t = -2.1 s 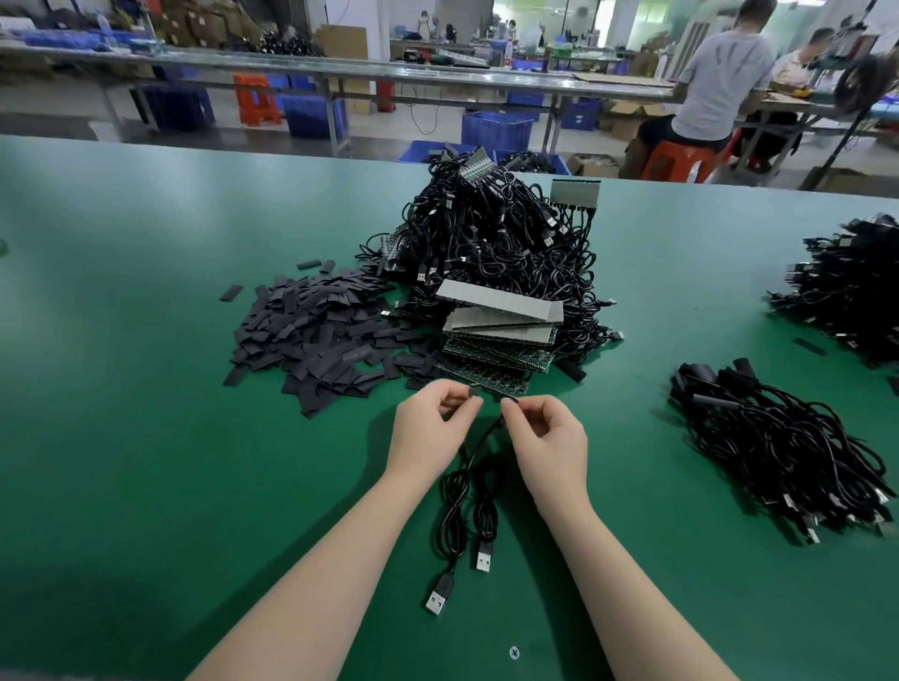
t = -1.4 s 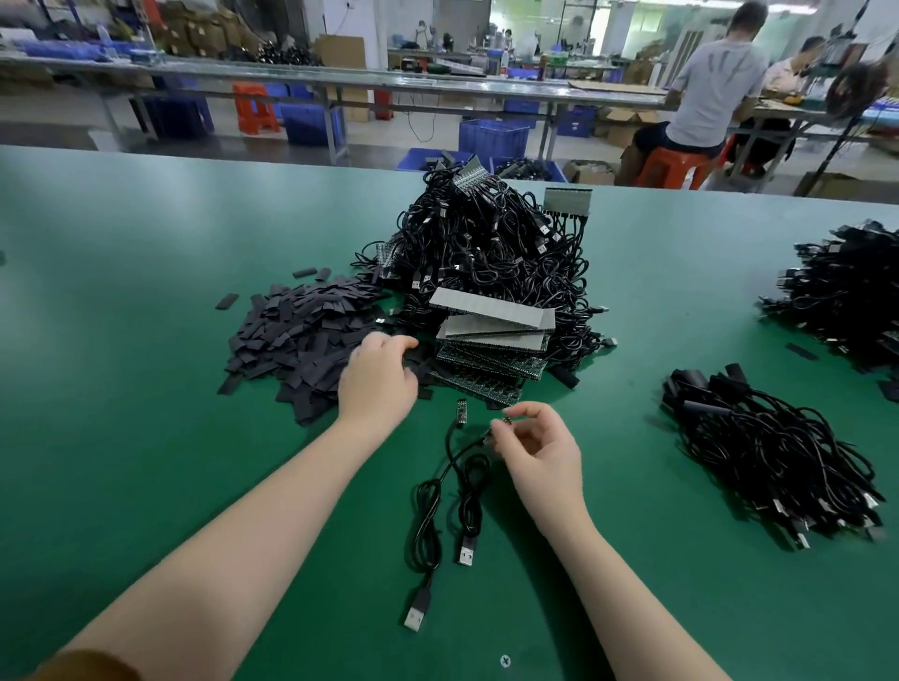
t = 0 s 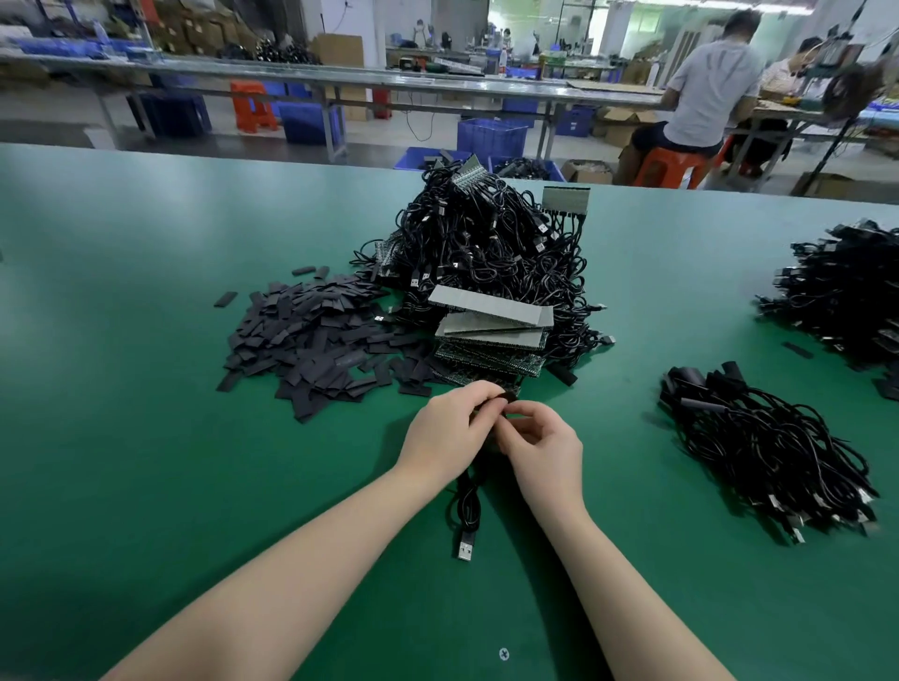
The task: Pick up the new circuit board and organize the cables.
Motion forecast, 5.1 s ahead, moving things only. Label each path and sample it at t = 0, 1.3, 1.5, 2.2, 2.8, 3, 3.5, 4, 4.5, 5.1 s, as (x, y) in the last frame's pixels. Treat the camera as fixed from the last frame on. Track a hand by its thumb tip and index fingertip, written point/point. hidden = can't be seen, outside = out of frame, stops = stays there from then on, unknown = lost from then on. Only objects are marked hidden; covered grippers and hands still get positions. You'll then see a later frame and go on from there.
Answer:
flat black sleeve: (503, 400) (524, 408) (520, 412) (510, 407) (524, 409) stops
left hand: (499, 400)/(505, 396) (492, 413)/(492, 397) (492, 413)/(497, 396) (490, 419)/(498, 399) (491, 428)/(496, 393) (485, 421)/(487, 396) (488, 409)/(486, 404) (490, 418)/(495, 397) stops
right hand: (496, 418)/(498, 412) (520, 414)/(521, 392) (517, 412)/(524, 397) (497, 419)/(502, 398) (511, 410)/(514, 416) (510, 409)/(515, 407) stops

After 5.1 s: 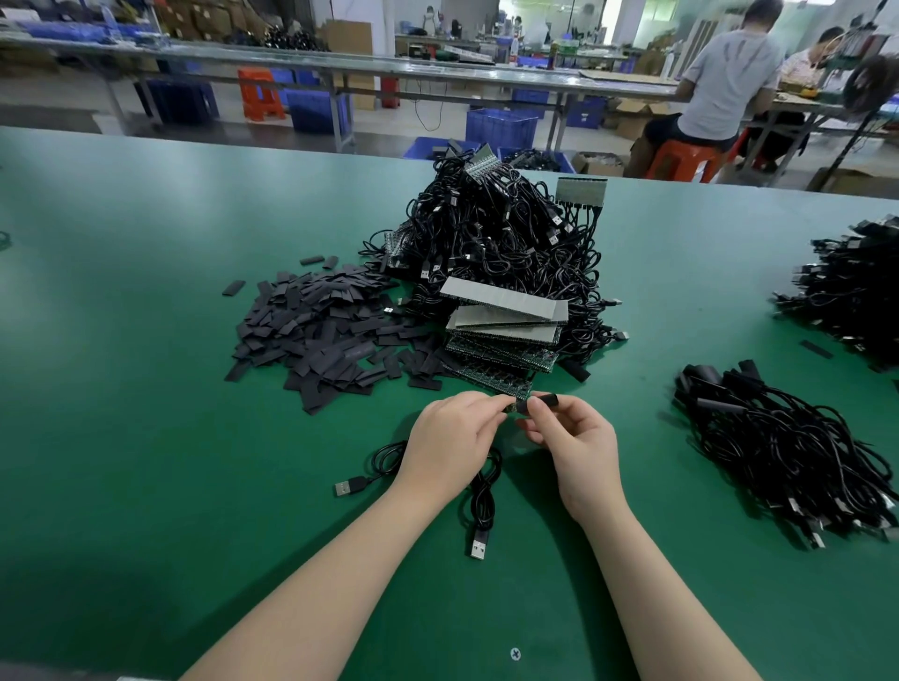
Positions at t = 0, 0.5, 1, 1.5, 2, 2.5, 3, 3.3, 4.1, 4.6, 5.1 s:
left hand: (500, 410)/(511, 393) (500, 410)/(510, 394) (497, 412)/(509, 397) (501, 414)/(516, 398) (505, 416)/(518, 398) (503, 416)/(511, 374) (509, 421)/(515, 390) (513, 416)/(507, 409) stops
right hand: (530, 404)/(531, 402) (530, 402)/(529, 400) (520, 406)/(519, 400) (522, 404)/(521, 401) (522, 407)/(524, 400) (509, 411)/(511, 408) (515, 411)/(514, 408) (517, 410)/(516, 406) (519, 403)/(516, 412) (522, 403)/(518, 419) (518, 407)/(513, 413)

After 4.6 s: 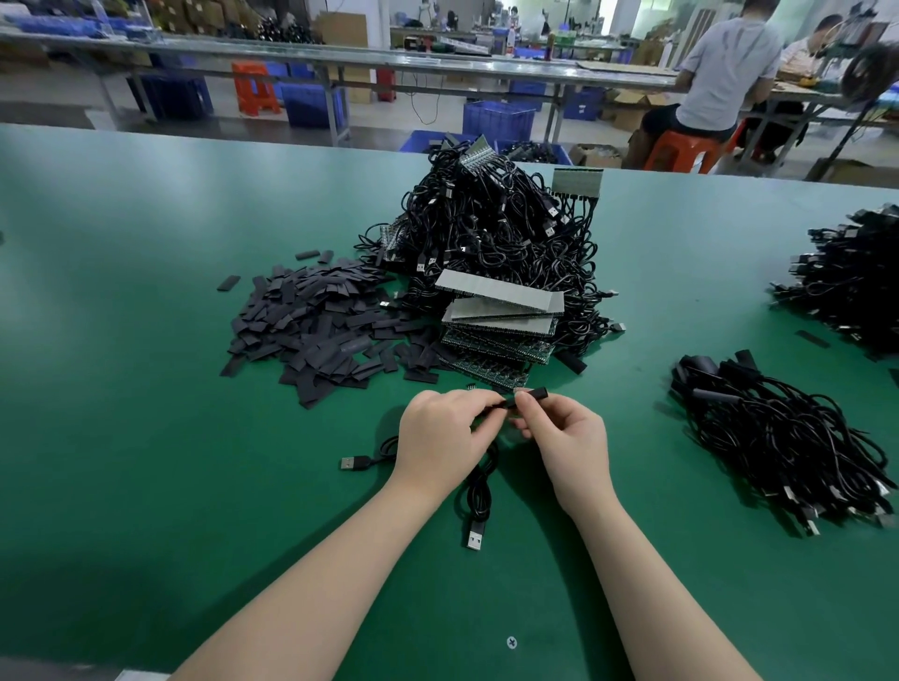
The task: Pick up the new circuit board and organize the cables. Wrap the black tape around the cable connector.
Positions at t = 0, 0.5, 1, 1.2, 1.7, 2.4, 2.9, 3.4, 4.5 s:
coiled black USB cable: (388, 449) (388, 450) (387, 450) (388, 449) (390, 450) (391, 450) (397, 451) (547, 402) hidden
flat black sleeve: (530, 396) (525, 398) (517, 391) (516, 393) (516, 397) (520, 392) (536, 392) (672, 360) (755, 357)
left hand: (501, 407)/(501, 399) (501, 415)/(498, 400) (492, 405)/(492, 391) (493, 410)/(500, 392) (494, 406)/(501, 384) (488, 405)/(501, 372) (491, 405)/(516, 375) (486, 400)/(499, 359) (465, 397)/(488, 371)
right hand: (518, 395)/(514, 411) (514, 399)/(509, 405) (508, 404)/(524, 364) (514, 405)/(525, 364) (515, 405)/(528, 364) (499, 406)/(495, 411) (502, 408)/(493, 418) (626, 362)/(625, 368) (727, 377)/(775, 367)

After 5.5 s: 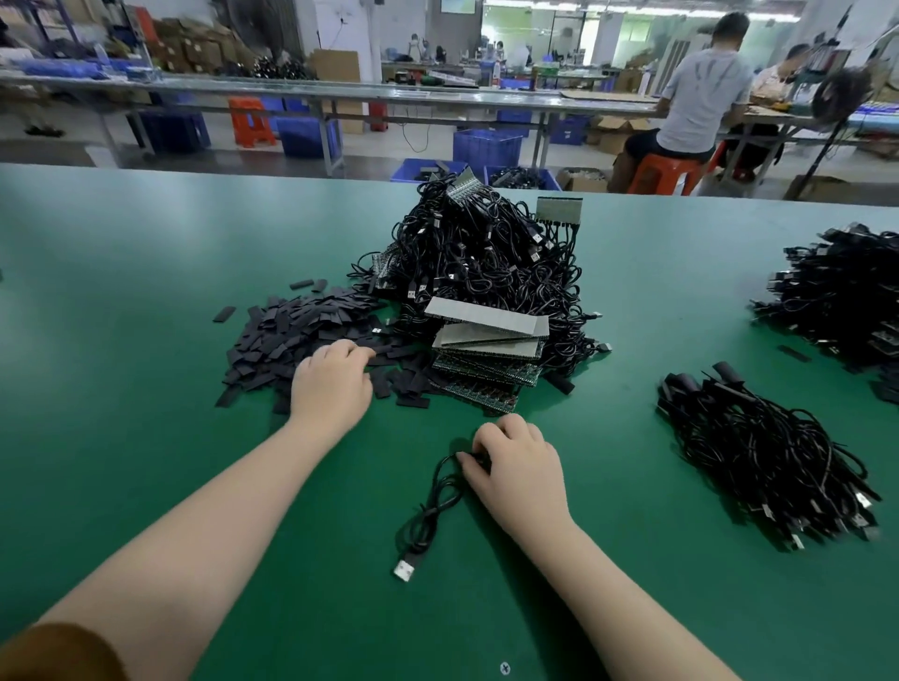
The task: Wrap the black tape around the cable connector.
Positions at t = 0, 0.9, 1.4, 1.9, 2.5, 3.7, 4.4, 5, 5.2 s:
coiled black USB cable: (433, 506) (393, 467) (392, 466) (394, 467) (375, 483) (375, 483) (369, 476) (377, 470) (378, 470)
flat black sleeve: hidden hidden hidden (382, 340) (500, 420) (530, 417) stops
left hand: (362, 370)/(365, 349) (408, 365)/(401, 365) (394, 358)/(397, 352) (379, 343)/(384, 333) (483, 433)/(499, 415) (497, 444)/(494, 416) (489, 435)/(486, 435) (487, 426)/(500, 425) (479, 433)/(503, 432)
right hand: (460, 454)/(480, 452) (445, 461)/(479, 470) (444, 460)/(478, 469) (440, 460)/(478, 470) (493, 418)/(484, 432) (513, 416)/(511, 418) (515, 421)/(516, 441) (515, 419)/(518, 444) (516, 422)/(519, 449)

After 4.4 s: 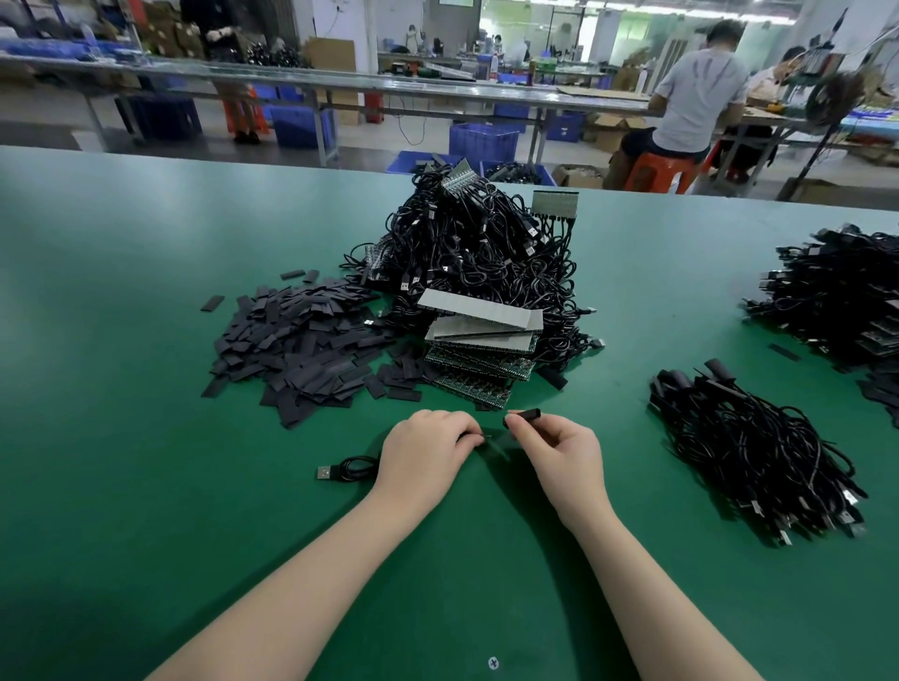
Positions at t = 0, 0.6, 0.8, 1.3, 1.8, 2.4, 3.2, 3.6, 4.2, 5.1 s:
left hand: (481, 429)/(478, 429) (479, 421)/(492, 419) (471, 428)/(495, 426) (496, 457)/(491, 446) (487, 431)/(489, 418) (483, 433)/(490, 419) (481, 430)/(488, 417) (482, 429)/(489, 416) (483, 432)/(490, 418) (488, 433)/(483, 422)
right hand: (508, 416)/(508, 436) (507, 413)/(510, 439) (508, 417)/(511, 444) (508, 416)/(511, 442) (507, 415)/(510, 438) (510, 416)/(506, 429) (510, 417)/(504, 424) (510, 421)/(506, 420) (506, 423)/(502, 419) (499, 425)/(494, 424)

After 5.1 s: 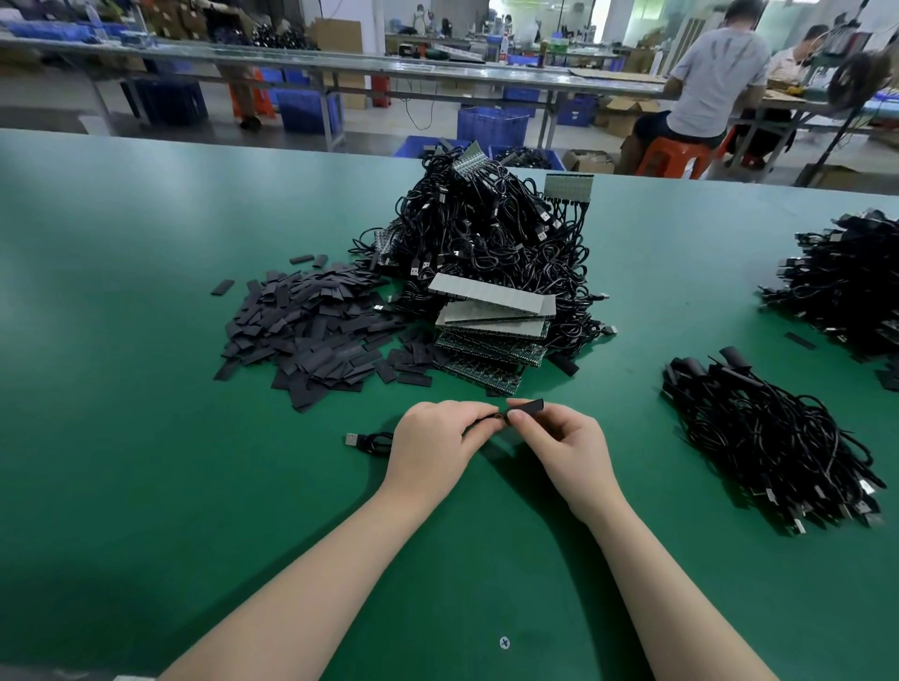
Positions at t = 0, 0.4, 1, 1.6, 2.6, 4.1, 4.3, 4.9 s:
coiled black USB cable: (378, 444) (385, 442) (377, 443) (379, 442) (382, 441) (510, 420) (616, 406) hidden
flat black sleeve: (527, 409) (526, 409) (512, 399) (512, 402) (507, 402) (590, 391) (723, 304) hidden
left hand: (499, 418)/(494, 408) (504, 426)/(505, 414) (486, 413)/(494, 400) (488, 415)/(494, 401) (488, 419)/(495, 395) (502, 420)/(506, 388) (490, 411)/(497, 384) (489, 413)/(503, 399)
right hand: (510, 410)/(506, 409) (514, 412)/(509, 424) (500, 400)/(509, 435) (497, 402)/(501, 430) (510, 405)/(518, 375) (532, 391)/(515, 396) (657, 333)/(642, 347) (681, 410)/(733, 370)

